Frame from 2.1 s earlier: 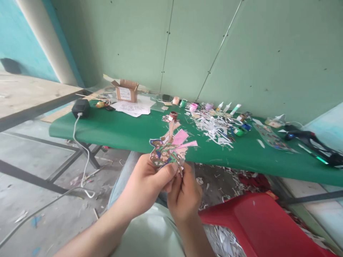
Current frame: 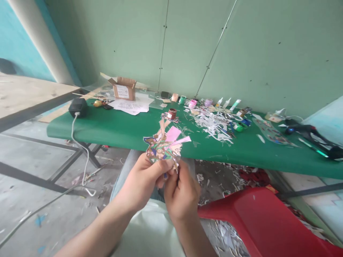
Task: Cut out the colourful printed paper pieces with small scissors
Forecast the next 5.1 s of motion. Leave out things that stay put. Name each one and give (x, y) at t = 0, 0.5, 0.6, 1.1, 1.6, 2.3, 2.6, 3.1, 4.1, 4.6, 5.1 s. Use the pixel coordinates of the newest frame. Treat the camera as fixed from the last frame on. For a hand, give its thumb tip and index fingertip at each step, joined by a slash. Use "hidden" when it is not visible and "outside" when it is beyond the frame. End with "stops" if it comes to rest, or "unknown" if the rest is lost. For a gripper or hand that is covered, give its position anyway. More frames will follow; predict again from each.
slim pink cutting tool: (177, 170) (179, 171) (180, 171) (179, 172) (181, 171) (183, 165) (187, 162) hidden hidden hidden hidden
left hand: (173, 162)/(168, 176) (176, 162)/(168, 177) (176, 161)/(168, 176) (176, 163)/(165, 176) (178, 162)/(171, 175) (176, 155)/(168, 169) (175, 151)/(171, 166) (176, 157)/(169, 171) (179, 162)/(173, 174) (178, 163)/(169, 173) (176, 163)/(171, 173)
right hand: (174, 168)/(169, 159) (177, 166)/(169, 158) (177, 166)/(170, 158) (175, 166)/(170, 157) (179, 167)/(173, 157) (179, 163)/(172, 153) (183, 167)/(176, 164) (178, 167)/(173, 162) (177, 166)/(174, 152) (176, 170)/(167, 172) (175, 172)/(165, 168)

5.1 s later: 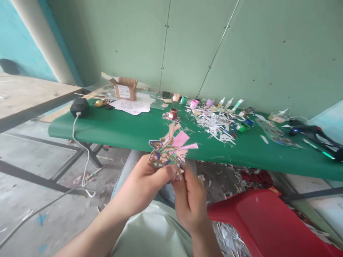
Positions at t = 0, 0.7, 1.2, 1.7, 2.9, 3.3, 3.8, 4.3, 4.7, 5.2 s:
colourful paper cutout with pink tabs: (171, 150) (173, 155) (174, 156) (174, 155) (164, 143) (170, 161) (175, 134) (163, 92) (167, 93) (169, 101)
slim pink cutting tool: hidden (183, 177) (183, 178) (183, 176) (192, 159) (191, 153) (186, 150) (189, 121) hidden hidden
dark red paint jar: (173, 114) (173, 114) (173, 114) (173, 114) (173, 114) (173, 114) (173, 114) (173, 114) (172, 111) (180, 106)
left hand: (178, 166)/(173, 176) (174, 176)/(169, 182) (175, 177)/(168, 184) (175, 178)/(164, 181) (170, 156)/(161, 168) (172, 174)/(159, 176) (175, 123)/(171, 132) (164, 92)/(161, 93) (168, 91)/(165, 93) (169, 101)/(167, 103)
right hand: (176, 174)/(166, 171) (176, 181)/(171, 188) (176, 180)/(173, 187) (176, 181)/(170, 186) (179, 156)/(180, 158) (178, 151)/(179, 158) (176, 136)/(178, 145) (188, 122)/(187, 120) (170, 110)/(171, 105) (178, 107)/(177, 103)

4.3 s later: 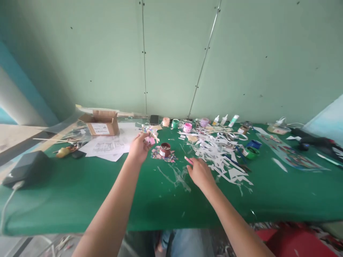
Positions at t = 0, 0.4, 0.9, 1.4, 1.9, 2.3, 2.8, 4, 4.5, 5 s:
colourful paper cutout with pink tabs: (150, 134) (156, 128) (160, 137) (155, 136) (152, 136) (147, 155) (143, 161) stops
slim pink cutting tool: (189, 161) hidden hidden hidden hidden hidden (203, 169) stops
dark red paint jar: (165, 150) (165, 146) (173, 136) stops
bunch of colourful paper cutouts: (159, 154) (159, 154) (159, 154) (159, 154) (159, 154) (159, 154) (166, 154) (150, 131) stops
left hand: (151, 133)/(147, 134) (157, 126)/(154, 128) (160, 137)/(158, 139) (155, 137)/(152, 137) (152, 133)/(149, 135) (154, 148)/(149, 151) (165, 153)/(163, 150) (151, 130)/(150, 130) stops
right hand: (189, 164)/(187, 159) (163, 148)/(163, 139) (172, 141)/(170, 136) (167, 152)/(169, 152) (169, 142)/(168, 144) (175, 146)/(170, 146) (179, 145)/(177, 144) (166, 152)/(166, 152) (165, 154)/(162, 150) (159, 156)/(156, 153)

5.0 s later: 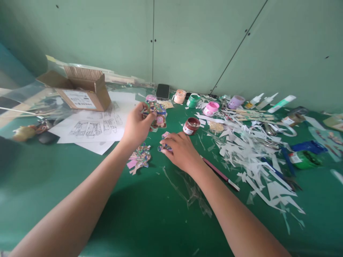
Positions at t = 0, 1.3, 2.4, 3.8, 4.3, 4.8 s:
bunch of colourful paper cutouts: (155, 114) (159, 118) (168, 128) (172, 125) (151, 110) (155, 114)
small patterned paper cutout: (165, 141) (172, 140) (185, 125) hidden hidden hidden
left hand: (155, 114)/(151, 115) (163, 119)/(158, 120) (170, 124)/(171, 128) (180, 136)/(177, 134) (161, 117)/(155, 117) (163, 122)/(158, 121)
right hand: (163, 150)/(159, 144) (176, 144)/(177, 139) (184, 128)/(186, 135) (180, 129)/(183, 138) (186, 135)/(186, 132) (185, 145)/(187, 145)

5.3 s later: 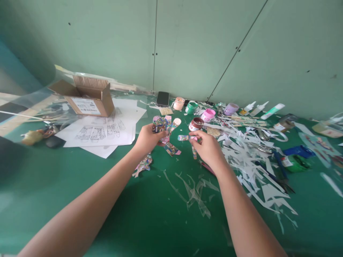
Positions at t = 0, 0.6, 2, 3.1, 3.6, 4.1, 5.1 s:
bunch of colourful paper cutouts: (163, 126) (161, 123) (165, 125) (173, 132) (170, 128) (174, 132) (176, 132)
small patterned paper piece: (185, 138) (187, 135) (183, 136) (187, 131) hidden hidden hidden
narrow patterned paper strip: (194, 152) (181, 150) stops
left hand: (171, 133)/(165, 132) (169, 127)/(163, 129) (173, 129)/(168, 131) (181, 141)/(177, 137) (174, 139)/(170, 134) (174, 143)/(173, 137) (180, 139)/(174, 137)
right hand: (191, 140)/(187, 137) (190, 134)/(191, 137) (184, 137)/(185, 140) (183, 136)/(186, 137) (187, 134)/(188, 129) (180, 140)/(183, 138) (182, 137)/(185, 138)

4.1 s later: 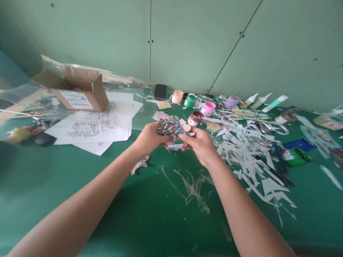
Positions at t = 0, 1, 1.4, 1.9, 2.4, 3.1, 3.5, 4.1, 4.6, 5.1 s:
bunch of colourful paper cutouts: (171, 126) (173, 127) (123, 91) (136, 96) (157, 110) (165, 119) (169, 122) (178, 127) (176, 131) (190, 125)
narrow patterned paper strip: (176, 146) (176, 146) (176, 147) (167, 151) (179, 137) (188, 129) (183, 130) hidden hidden hidden
left hand: (171, 138)/(170, 132) (177, 134)/(171, 132) (135, 98)/(127, 97) (145, 105)/(140, 104) (166, 119)/(155, 118) (173, 132)/(162, 123) (178, 136)/(167, 125) (170, 131)/(167, 133) (176, 129)/(171, 135) (175, 125)/(176, 122)
right hand: (177, 135)/(181, 133) (179, 132)/(183, 133) (182, 148)/(182, 148) (168, 150)/(165, 151) (183, 136)/(175, 138) (194, 122)/(196, 127) (181, 128)/(185, 133) (187, 126)/(191, 137) (182, 129)/(186, 135) (191, 123)/(194, 123)

